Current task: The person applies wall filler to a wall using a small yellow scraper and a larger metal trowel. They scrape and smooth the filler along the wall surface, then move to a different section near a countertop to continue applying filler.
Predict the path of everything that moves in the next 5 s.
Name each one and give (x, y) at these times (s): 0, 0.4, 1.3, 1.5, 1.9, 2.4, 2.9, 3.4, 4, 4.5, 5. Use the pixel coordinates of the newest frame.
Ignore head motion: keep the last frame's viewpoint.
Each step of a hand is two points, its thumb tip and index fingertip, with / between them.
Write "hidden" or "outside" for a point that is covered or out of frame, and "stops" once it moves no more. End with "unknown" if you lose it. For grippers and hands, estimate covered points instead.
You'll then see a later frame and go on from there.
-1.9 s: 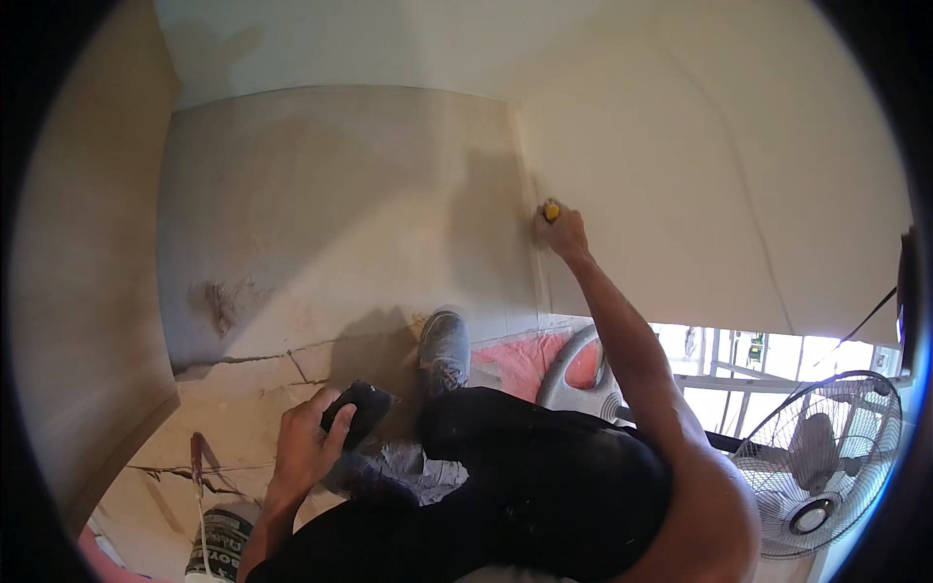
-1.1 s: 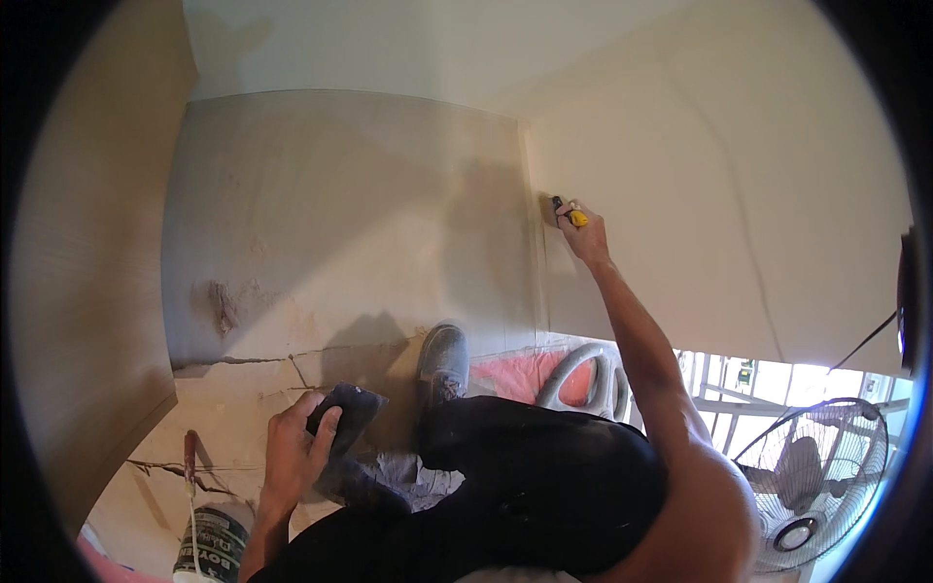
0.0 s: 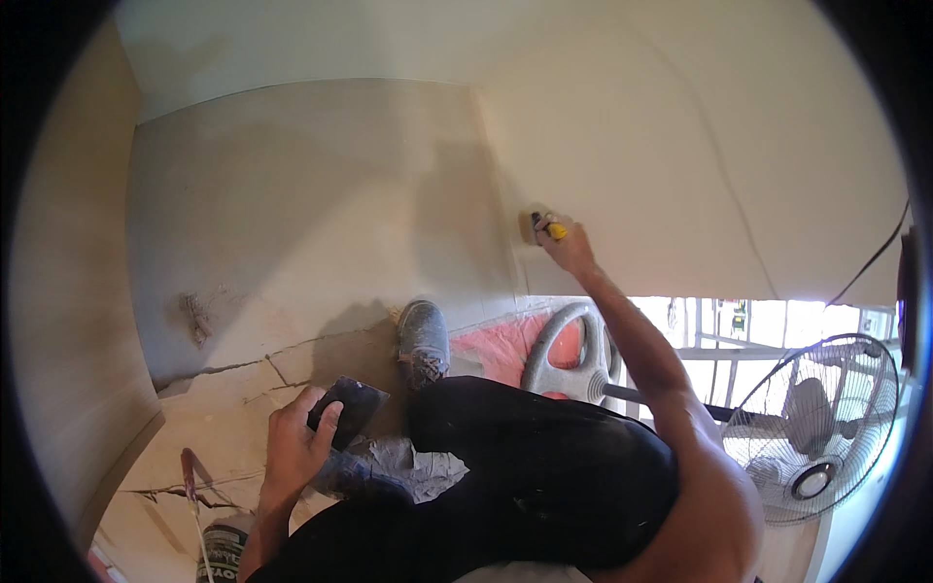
paintbrush with yellow and black handle: (544, 226) (540, 305) (495, 200) (492, 207) (522, 161) (488, 138) (418, 192) (397, 239) (400, 230) (339, 277) (337, 274)
square metal scraper: (350, 410) (353, 411) (342, 410) (345, 409) (333, 406) (321, 406) (325, 407) (346, 415) (335, 423) (346, 421) (341, 428)
left hand: (339, 410)/(333, 398) (344, 409)/(336, 403) (333, 407)/(327, 394) (336, 403)/(330, 393) (325, 401)/(318, 395) (310, 402)/(303, 396) (311, 404)/(306, 397) (335, 416)/(329, 402) (328, 423)/(318, 412) (342, 416)/(334, 406) (335, 426)/(326, 414)
right hand: (538, 235)/(537, 235) (533, 305)/(538, 306) (493, 219)/(491, 214) (491, 211)/(490, 207) (505, 169)/(507, 165) (482, 151)/(480, 143) (420, 212)/(415, 202) (397, 254)/(396, 245) (406, 247)/(405, 235) (344, 297)/(339, 279) (327, 277)/(333, 258)

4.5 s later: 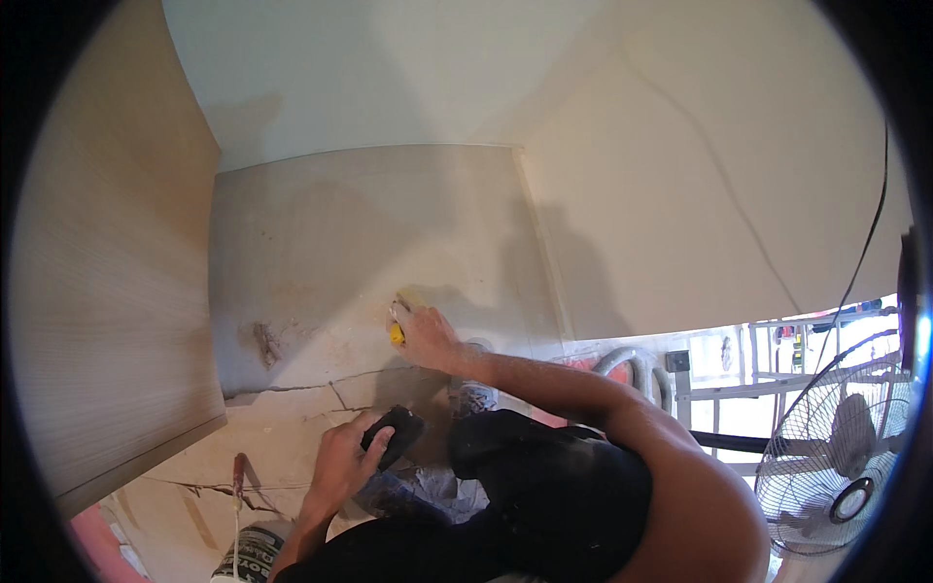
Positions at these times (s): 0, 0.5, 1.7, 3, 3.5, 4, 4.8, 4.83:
paintbrush with yellow and black handle: (398, 319) (396, 317) (313, 328) (271, 417) (316, 386) (255, 359) (353, 354) (349, 347)
square metal scraper: (394, 434) (389, 442) (383, 461) (394, 477) (394, 478) (390, 480) (392, 489) (393, 487)
left hand: (391, 429)/(385, 422) (384, 439)/(377, 429) (380, 462)/(373, 447) (390, 478)/(383, 466) (392, 478)/(384, 463) (384, 480)/(377, 465) (389, 488)/(382, 474) (389, 487)/(381, 474)
right hand: (402, 337)/(398, 321) (388, 319)/(393, 304) (299, 329)/(311, 318) (268, 423)/(262, 415) (315, 387)/(309, 379) (251, 359)/(254, 350) (351, 362)/(348, 355) (348, 352)/(347, 344)

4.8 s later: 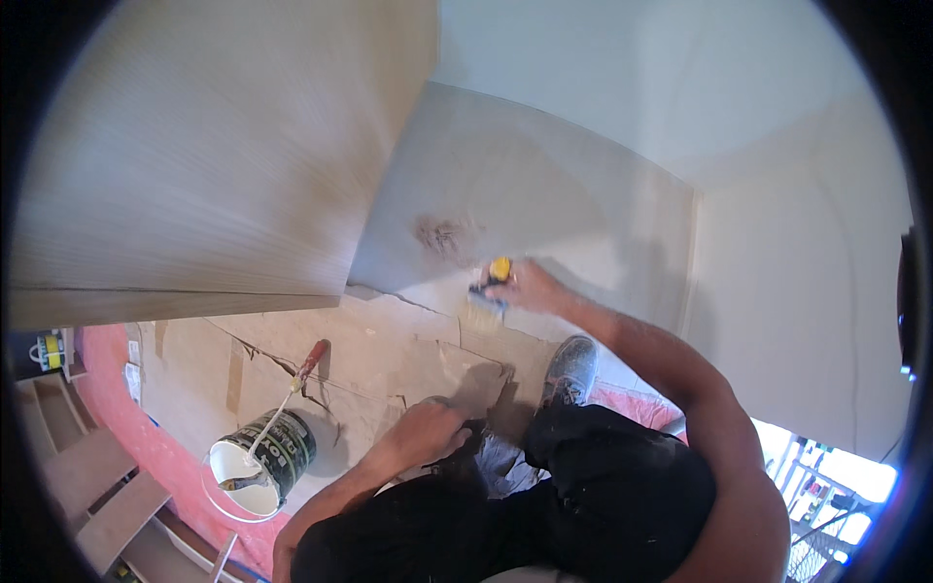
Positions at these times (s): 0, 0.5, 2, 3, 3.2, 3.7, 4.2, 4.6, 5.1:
paintbrush with yellow and black handle: (490, 291) (525, 270) (568, 216) (466, 143) (443, 224) (430, 244) (416, 267) (453, 391) (461, 397)
square metal scraper: (466, 439) (463, 434) (452, 432) (460, 422) (459, 419) (465, 417) (478, 415) (462, 318) (475, 304)
left hand: (464, 436)/(461, 422) (464, 431)/(465, 414) (459, 431)/(454, 415) (461, 417)/(457, 400) (452, 414)/(443, 402) (460, 414)/(454, 401) (475, 405)/(468, 396) (444, 324)/(447, 312) (468, 342)/(470, 336)
right hand: (488, 295)/(488, 288) (525, 291)/(521, 282) (556, 223)/(564, 216) (471, 150)/(471, 151) (437, 225)/(436, 225) (424, 250)/(422, 250) (421, 285)/(419, 264) (460, 412)/(454, 387) (493, 302)/(500, 296)

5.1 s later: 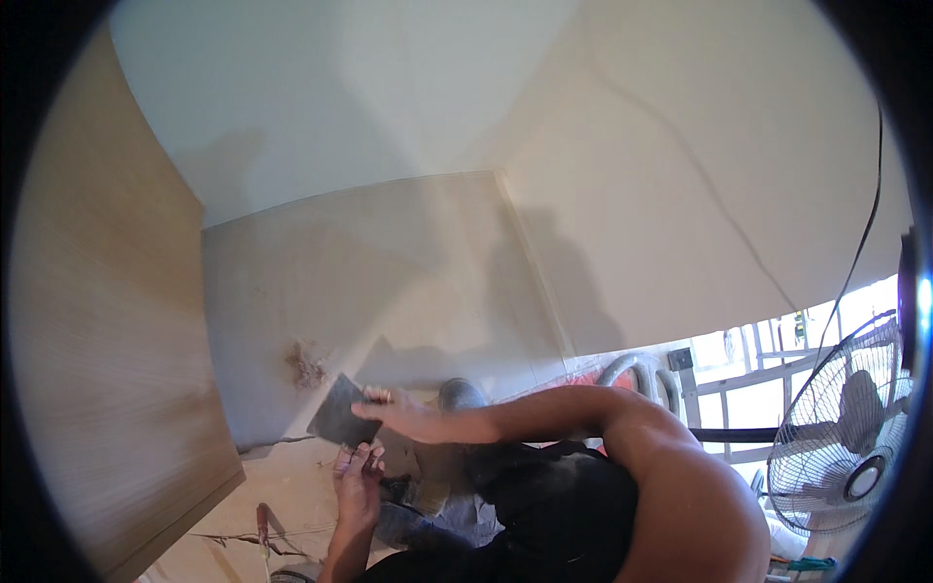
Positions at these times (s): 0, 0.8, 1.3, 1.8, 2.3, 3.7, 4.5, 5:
square metal scraper: (347, 412) (501, 253) (487, 219) (488, 219) (492, 220) (438, 209) (500, 190) (382, 267)
left hand: (360, 448)/(359, 441) (412, 480)/(372, 439) (416, 485)/(371, 448) unknown
right hand: (356, 405)/(366, 389) (504, 245)/(512, 250) (488, 214)/(497, 219) (482, 213)/(491, 215) (491, 213)/(501, 215) (439, 201)/(448, 194) (495, 197)/(500, 200) (392, 283)/(391, 265)

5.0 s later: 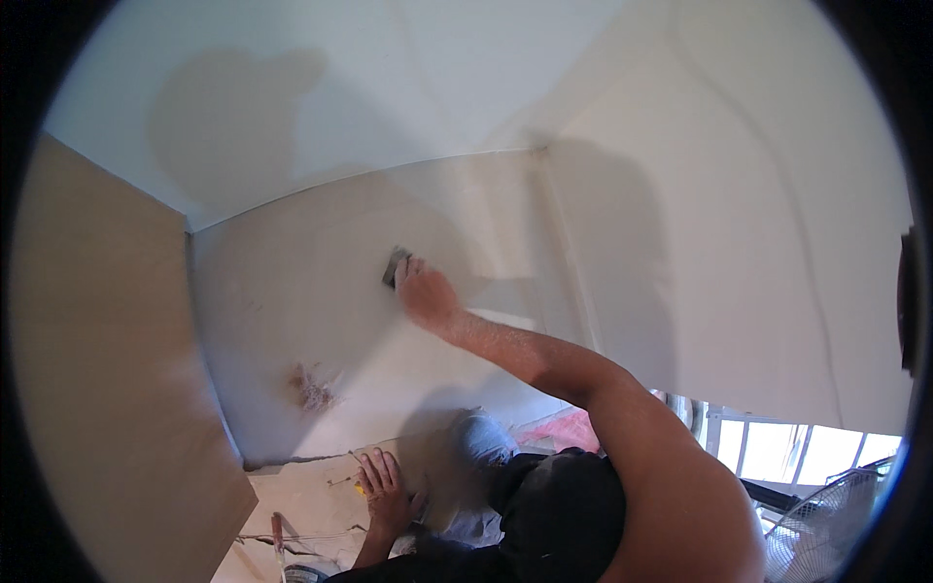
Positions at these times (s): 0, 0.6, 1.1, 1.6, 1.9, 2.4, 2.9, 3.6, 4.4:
square metal scraper: (397, 268) (434, 288) (468, 327) (572, 380) (516, 369) (539, 376) (552, 368) (531, 353) (514, 399)
torn brown cardboard sheet: (421, 459) (421, 459) (421, 459) (421, 459) (421, 459) (421, 459) (414, 443) (439, 466) (441, 476)
left hand: (423, 494)/(385, 456) (380, 510)/(372, 483) (405, 502)/(407, 483) (403, 507)/(400, 489) (401, 503)/(392, 486) (424, 452)/(412, 432) (440, 430)/(434, 408) (474, 473)/(470, 428) (476, 489)/(482, 455)
right hand: (409, 288)/(408, 266) (432, 291)/(443, 278) (470, 329)/(476, 308) (569, 379)/(575, 363) (517, 376)/(524, 354) (534, 380)/(545, 353) (559, 377)/(555, 349) (545, 360)/(539, 343) (526, 407)/(516, 391)

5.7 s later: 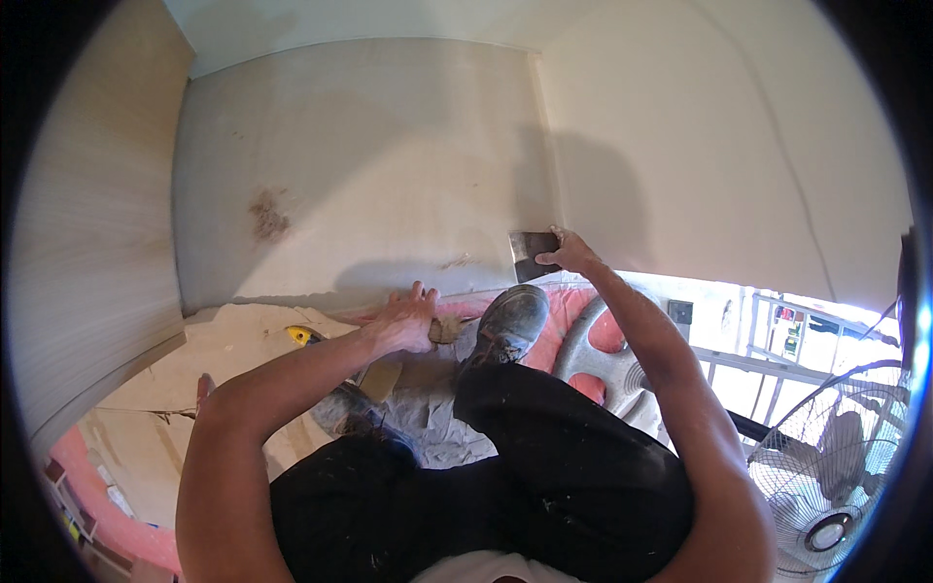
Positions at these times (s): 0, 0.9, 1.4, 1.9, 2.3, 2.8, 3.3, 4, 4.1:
square metal scraper: (534, 254) (513, 252) (442, 262) (423, 299) (381, 275) (429, 287) (427, 241) (506, 254) (500, 252)
torn brown cardboard sheet: (397, 337) (380, 347) (367, 348) stops
left hand: (420, 343)/(425, 299) (417, 372)/(434, 334) (417, 374)/(428, 337) (415, 372)/(425, 335) (411, 374)/(424, 339) stops
right hand: (534, 261)/(538, 240) (508, 261)/(513, 239) (448, 267)/(455, 233) (433, 290)/(412, 277) (401, 277)/(380, 266) (442, 281)/(421, 267) (451, 246)/(432, 228) (516, 276)/(499, 268) (512, 277)/(494, 270)

